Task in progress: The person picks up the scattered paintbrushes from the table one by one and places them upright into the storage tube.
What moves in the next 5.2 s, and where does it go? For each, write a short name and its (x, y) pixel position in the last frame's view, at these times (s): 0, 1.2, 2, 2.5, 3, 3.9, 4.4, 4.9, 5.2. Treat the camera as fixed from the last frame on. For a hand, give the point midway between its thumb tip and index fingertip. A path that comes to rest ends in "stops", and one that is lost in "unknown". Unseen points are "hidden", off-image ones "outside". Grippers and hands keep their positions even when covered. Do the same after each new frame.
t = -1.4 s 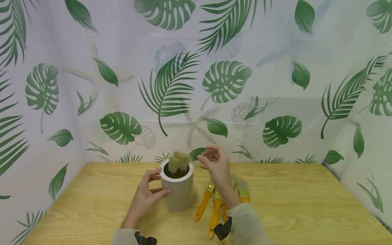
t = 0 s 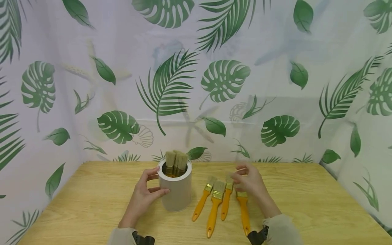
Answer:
wide orange-handled paintbrush: (244, 206) (244, 206) (244, 206) (244, 205) (244, 199) (239, 183) (235, 177) (228, 171) (224, 165)
right hand: (236, 167) (249, 183) (246, 193) (246, 192) (246, 184) (244, 172) (241, 167) (237, 161) (234, 157)

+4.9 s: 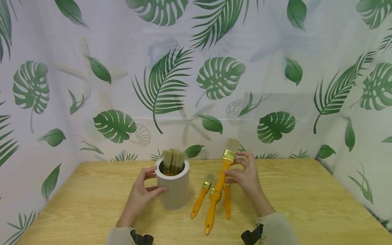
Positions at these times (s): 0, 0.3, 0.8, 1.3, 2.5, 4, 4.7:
wide orange-handled paintbrush: (225, 168) (221, 163) (212, 156) (207, 151) (166, 161) stops
right hand: (234, 158) (231, 155) (223, 150) (217, 146) (189, 150) (231, 166) (235, 176)

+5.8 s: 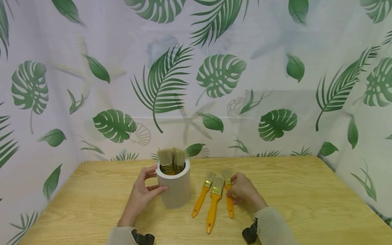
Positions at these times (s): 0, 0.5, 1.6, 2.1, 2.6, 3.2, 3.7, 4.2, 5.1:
narrow orange-handled paintbrush: (229, 193) (229, 189) (226, 176) (222, 170) (217, 163) (210, 150) (196, 148) (169, 162) hidden
right hand: (233, 182) (234, 177) (232, 164) (230, 158) (227, 153) (221, 144) (206, 142) (185, 151) (215, 157)

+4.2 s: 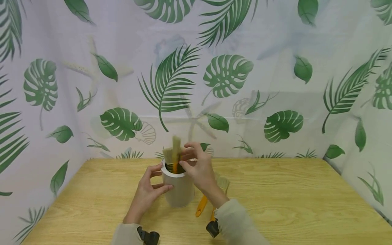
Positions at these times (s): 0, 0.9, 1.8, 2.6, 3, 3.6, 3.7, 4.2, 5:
wide orange-handled paintbrush: (219, 197) (219, 197) (219, 197) (217, 202) (226, 200) (231, 197) (230, 192) (229, 182) (226, 171)
right hand: (190, 151) (220, 157) (229, 175) (225, 185) (230, 187) (234, 181) (234, 177) (235, 167) (235, 158)

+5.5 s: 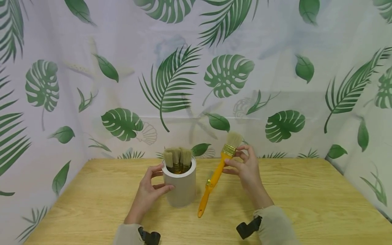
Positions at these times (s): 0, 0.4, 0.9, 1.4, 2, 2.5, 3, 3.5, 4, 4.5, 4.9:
wide orange-handled paintbrush: (223, 162) (218, 153) (210, 144) (182, 161) (173, 162) stops
right hand: (234, 152) (231, 147) (221, 140) (195, 150) (217, 153) (223, 161) (221, 169) (218, 176) (213, 183) (216, 187) (219, 176)

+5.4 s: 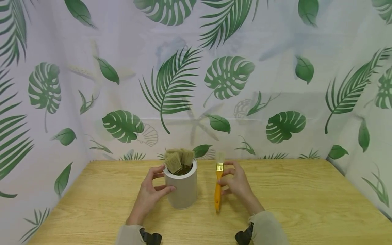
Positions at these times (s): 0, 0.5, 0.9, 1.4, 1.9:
narrow orange-handled paintbrush: (219, 181) (220, 169) (222, 159) (221, 151) (210, 144)
right hand: (225, 168) (227, 160) (229, 153) (229, 147) (219, 142)

